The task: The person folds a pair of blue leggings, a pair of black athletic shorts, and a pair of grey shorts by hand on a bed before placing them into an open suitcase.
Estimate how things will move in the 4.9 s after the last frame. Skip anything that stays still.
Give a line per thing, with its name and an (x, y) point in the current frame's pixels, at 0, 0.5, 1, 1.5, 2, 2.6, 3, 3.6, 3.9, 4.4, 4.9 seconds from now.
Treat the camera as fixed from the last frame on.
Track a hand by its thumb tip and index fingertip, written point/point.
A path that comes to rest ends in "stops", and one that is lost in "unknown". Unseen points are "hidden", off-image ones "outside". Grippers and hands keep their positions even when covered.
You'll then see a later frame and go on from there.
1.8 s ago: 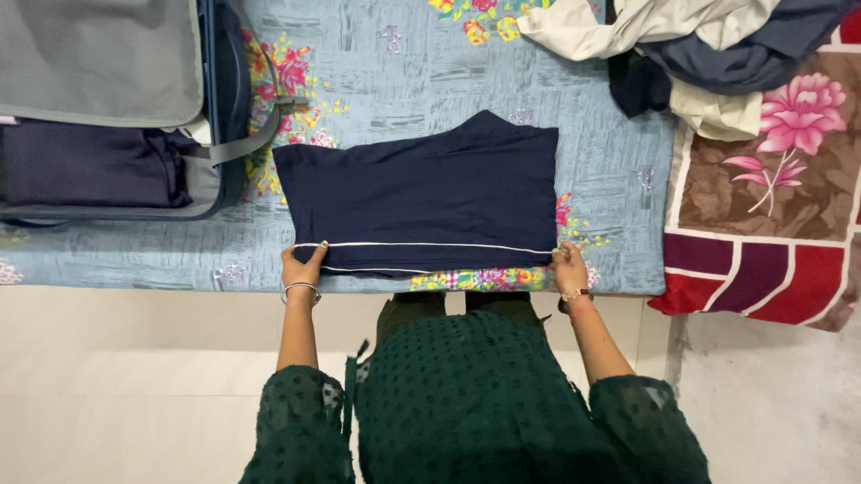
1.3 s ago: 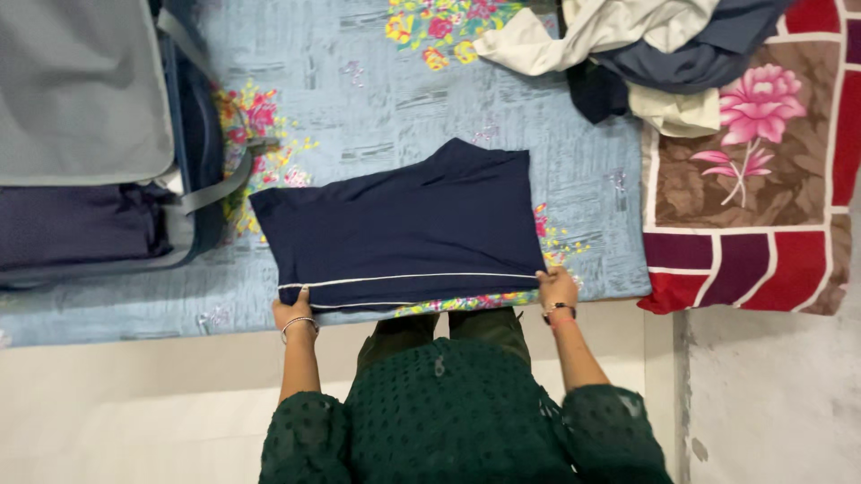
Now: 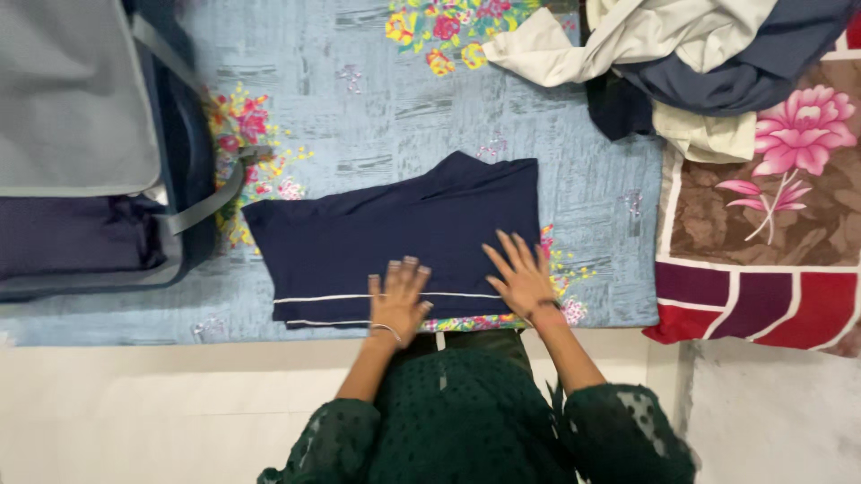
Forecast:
navy blue leggings with white piping: (404, 245) (405, 243) (404, 253) (451, 240) (457, 229) (427, 232) (421, 229) (412, 235) (404, 228) (424, 242) (377, 218)
left hand: (429, 303)/(423, 267) (327, 301)/(292, 283) (300, 287)/(291, 275) (437, 277)/(416, 225) (454, 276)/(430, 234) (424, 255)/(432, 244) (383, 276)/(394, 264) (372, 246)/(370, 206) (380, 257)/(348, 246) (411, 286)/(382, 273) (340, 283)/(331, 255)
right hand: (491, 277)/(492, 243) (452, 319)/(449, 285) (462, 308)/(463, 284) (498, 308)/(502, 284) (525, 290)/(537, 265) (460, 275)/(471, 233) (398, 287)/(398, 248) (382, 318)/(384, 304) (409, 281)/(394, 268) (380, 218)/(370, 217) (452, 213)/(433, 197)

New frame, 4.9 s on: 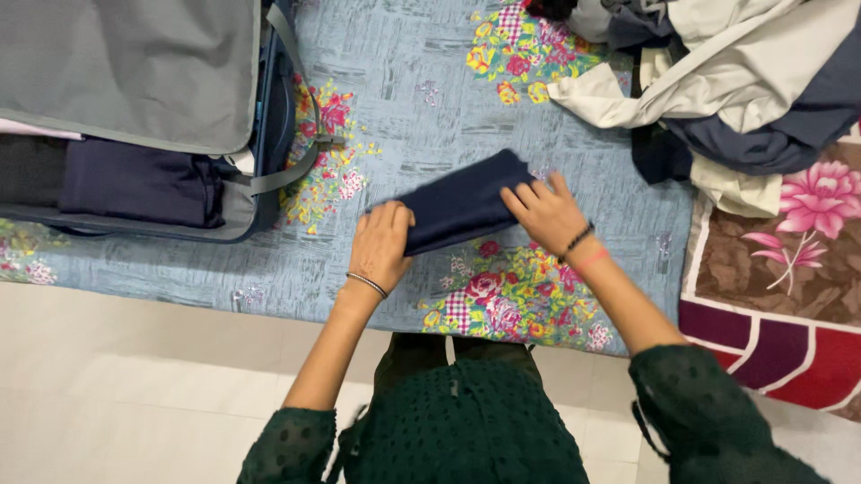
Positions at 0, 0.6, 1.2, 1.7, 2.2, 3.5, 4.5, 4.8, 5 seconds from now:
navy blue leggings with white piping: (455, 202) (479, 231) (476, 228) (473, 235) (473, 236) (468, 244) (389, 299) (275, 323) (214, 332)
left hand: (406, 257)/(408, 227) (445, 279)/(438, 262) (420, 275)/(406, 277) (404, 251)/(393, 255) (399, 210)/(390, 204) (429, 266)/(396, 257) (339, 313)/(343, 299) (219, 337)/(231, 315) (158, 343)/(175, 316)
right hand: (520, 210)/(505, 194) (535, 260)/(543, 262) (541, 265)/(548, 264) (561, 232)/(566, 225) (533, 179)/(542, 187) (523, 249)/(543, 246) (464, 287)/(460, 262) (375, 296)/(373, 266) (326, 304)/(329, 268)

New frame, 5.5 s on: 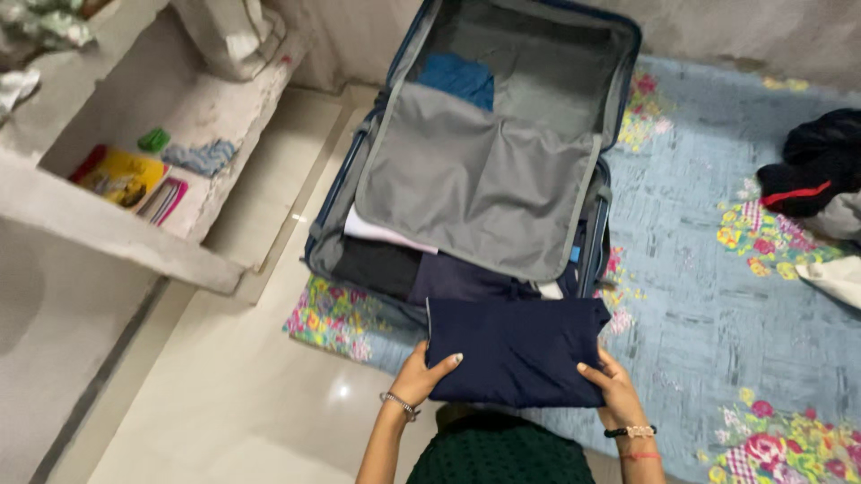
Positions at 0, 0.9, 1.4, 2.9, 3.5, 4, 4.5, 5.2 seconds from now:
navy blue leggings with white piping: (517, 351) (488, 185) (480, 58) (481, 33) stops
left hand: (458, 358)/(445, 343) (437, 169)/(433, 166) (442, 56)/(428, 25) (458, 102)/(464, 67) (453, 259)/(471, 221) (579, 420)/(603, 379) (685, 470)/(719, 430) (828, 416)/(838, 372)
right hand: (580, 367)/(579, 339) (542, 219)/(551, 198) (517, 78)/(523, 57) (458, 101)/(469, 71) (452, 257)/(476, 222) (580, 422)/(609, 386) (695, 473)/(733, 442) (842, 423)/(860, 383)

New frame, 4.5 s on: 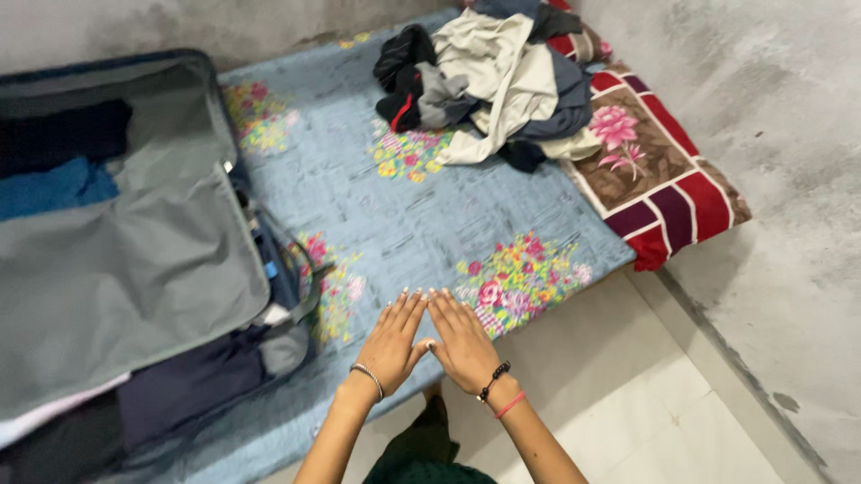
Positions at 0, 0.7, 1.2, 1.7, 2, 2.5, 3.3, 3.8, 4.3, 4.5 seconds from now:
black shorts with red stripe: (401, 105) (401, 105) (401, 105) (398, 123) (404, 114) (425, 117) (513, 202) (502, 215) (480, 233) (485, 243)
left hand: (427, 343)/(422, 296) (489, 225)/(474, 193) (480, 146)/(464, 125) (406, 107)/(401, 109) (390, 102)/(392, 109) (425, 76)/(432, 81) (464, 241)/(460, 248) (470, 281)/(448, 254) (422, 294)/(402, 288) (445, 320)/(429, 329)
right hand: (431, 340)/(432, 297) (497, 222)/(485, 190) (484, 144)/(473, 120) (408, 90)/(400, 78) (413, 80)/(406, 63) (440, 123)/(432, 103) (479, 221)/(467, 198) (477, 266)/(466, 265) (467, 256)/(459, 248) (463, 266)/(459, 260)

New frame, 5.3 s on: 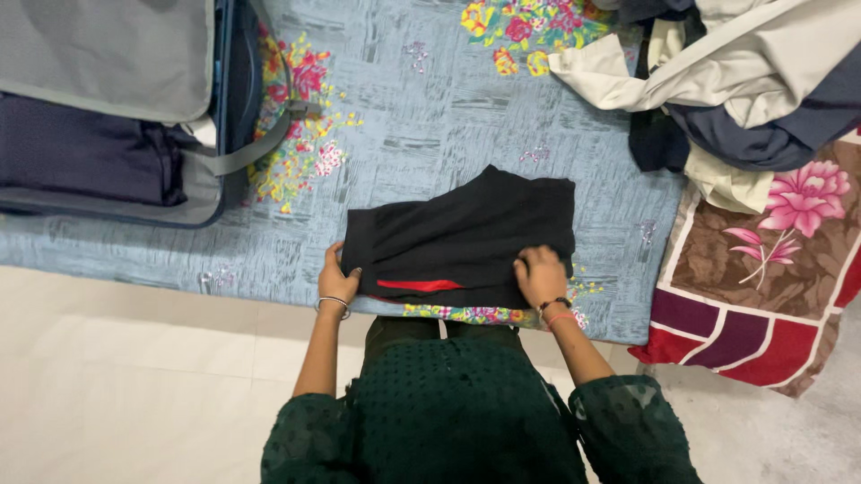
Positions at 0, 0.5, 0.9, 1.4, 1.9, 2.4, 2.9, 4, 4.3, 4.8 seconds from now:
black shorts with red stripe: (464, 245) (464, 234) (449, 191) (456, 198) (452, 201) (450, 212) (450, 214) (443, 216) (447, 218) (472, 212)
left hand: (356, 266)/(333, 239) (363, 209)/(352, 199) (336, 202)/(307, 202) (347, 229)/(339, 247) (337, 235)/(341, 253) (348, 243)/(331, 244) (402, 292)/(403, 254) (353, 196)/(347, 162) (346, 203)/(308, 192) (399, 230)/(367, 181)
right hand: (513, 266)/(517, 262) (565, 192)/(567, 184) (540, 185)/(546, 184) (525, 242)/(521, 235) (531, 271)/(540, 258) (537, 279)/(543, 275) (484, 297)/(481, 265) (512, 166)/(515, 133) (530, 170)/(539, 145) (456, 238)/(461, 212)

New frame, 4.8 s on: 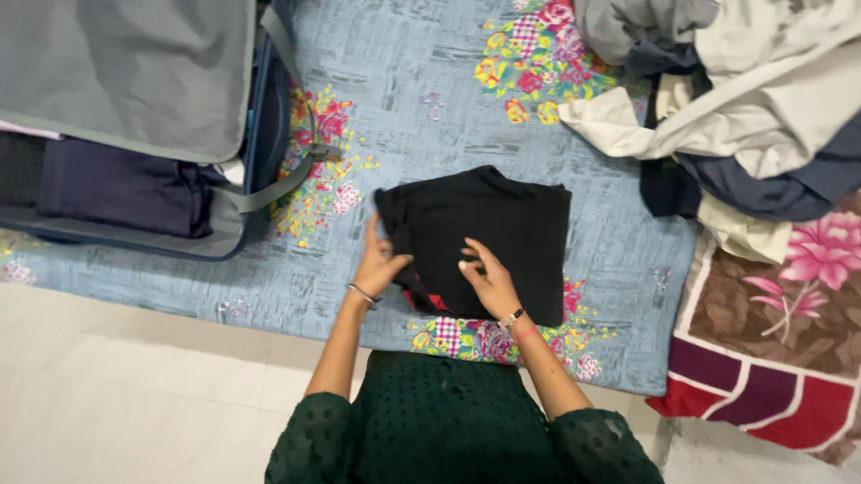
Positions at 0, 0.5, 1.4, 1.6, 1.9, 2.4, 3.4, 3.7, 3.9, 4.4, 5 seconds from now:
black shorts with red stripe: (478, 242) (501, 244) (516, 243) (513, 248) (512, 244) (515, 257) (508, 226) (505, 234) (506, 242) (483, 327) (411, 386)
left hand: (408, 260)/(377, 214) (472, 293)/(469, 265) (480, 298)/(472, 306) (474, 301)/(452, 286) (483, 323)/(477, 276) (468, 308)/(480, 283) (463, 206)/(452, 209) (461, 212)/(448, 214) (459, 211)/(437, 211) (439, 284)/(420, 284) (349, 346)/(347, 336)
right hand: (462, 268)/(468, 242) (517, 269)/(527, 241) (497, 328)/(509, 284) (507, 322)/(502, 284) (537, 309)/(523, 283) (551, 324)/(539, 304) (543, 219)/(584, 206) (544, 216)/(571, 205) (547, 221)/(580, 219) (528, 330)/(515, 328) (460, 409)/(450, 388)

